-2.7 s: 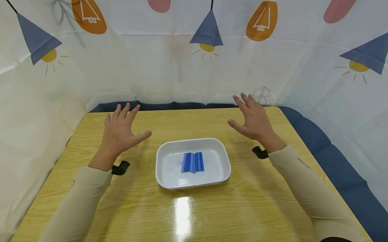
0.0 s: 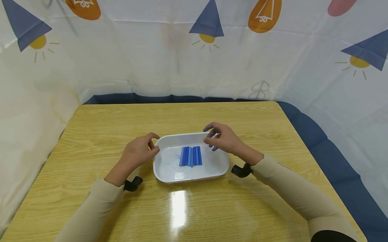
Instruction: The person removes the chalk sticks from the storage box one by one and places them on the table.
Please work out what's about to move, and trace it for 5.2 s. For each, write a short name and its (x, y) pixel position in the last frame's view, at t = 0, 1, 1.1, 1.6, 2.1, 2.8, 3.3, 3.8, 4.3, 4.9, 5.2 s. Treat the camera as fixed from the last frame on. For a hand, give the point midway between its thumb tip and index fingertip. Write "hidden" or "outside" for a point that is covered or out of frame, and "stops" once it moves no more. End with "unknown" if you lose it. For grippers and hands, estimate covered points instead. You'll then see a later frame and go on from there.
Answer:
blue chalk stick: (200, 155) (200, 155) (200, 155) (200, 155) (200, 155) (202, 156) (202, 157) (203, 158) (203, 157) (206, 140) (208, 131)
right hand: (205, 136) (198, 150) (199, 151) (200, 153) (201, 154) (201, 155) (201, 156) (199, 157) (198, 155) (202, 137) (204, 126)

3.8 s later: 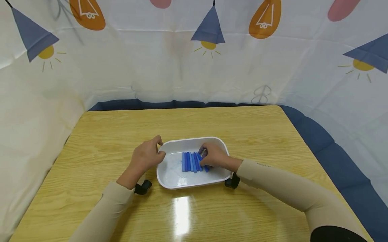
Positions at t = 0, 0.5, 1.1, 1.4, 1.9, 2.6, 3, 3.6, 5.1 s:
blue chalk stick: (204, 163) (205, 162) (207, 145) (209, 136) (213, 124) (213, 121) (216, 124) (215, 126) (213, 127)
right hand: (201, 161) (200, 160) (204, 142) (206, 131) (210, 120) (213, 117) (214, 120) stops

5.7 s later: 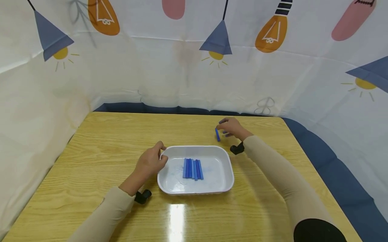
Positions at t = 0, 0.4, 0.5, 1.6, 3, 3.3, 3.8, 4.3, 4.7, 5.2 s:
right hand: (219, 126) (220, 125) (221, 126) (217, 131) (202, 162) stops

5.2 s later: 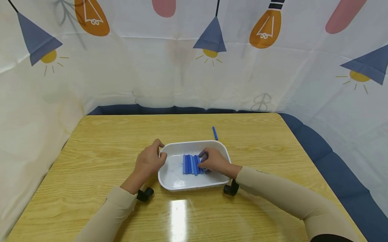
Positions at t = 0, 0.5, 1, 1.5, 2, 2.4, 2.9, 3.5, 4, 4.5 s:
light blue chalk stick: (201, 165) (201, 164) (202, 164) (203, 165) (203, 165) (202, 163) (203, 154) (211, 137) (217, 127) (218, 125)
right hand: (199, 164) (200, 164) (200, 164) (199, 164) (199, 164) (199, 162) (201, 151) (209, 132) (216, 122) (218, 120)

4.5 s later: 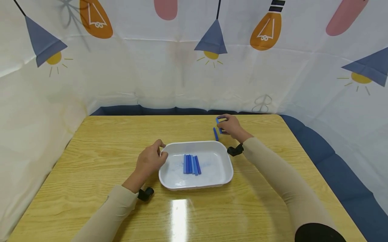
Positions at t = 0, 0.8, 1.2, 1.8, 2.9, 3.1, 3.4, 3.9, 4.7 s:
right hand: (218, 121) (219, 130) (218, 130) (219, 130) (223, 122) (223, 122) (222, 124) (222, 125) (209, 135)

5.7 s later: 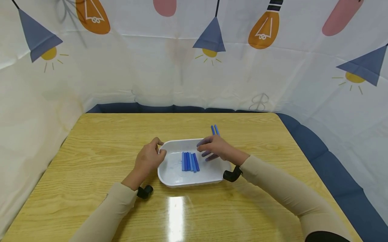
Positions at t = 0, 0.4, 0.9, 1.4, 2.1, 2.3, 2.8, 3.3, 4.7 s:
right hand: (198, 149) (196, 152) (195, 156) (195, 159) (195, 161) (196, 161) (196, 162) (196, 163) (197, 159)

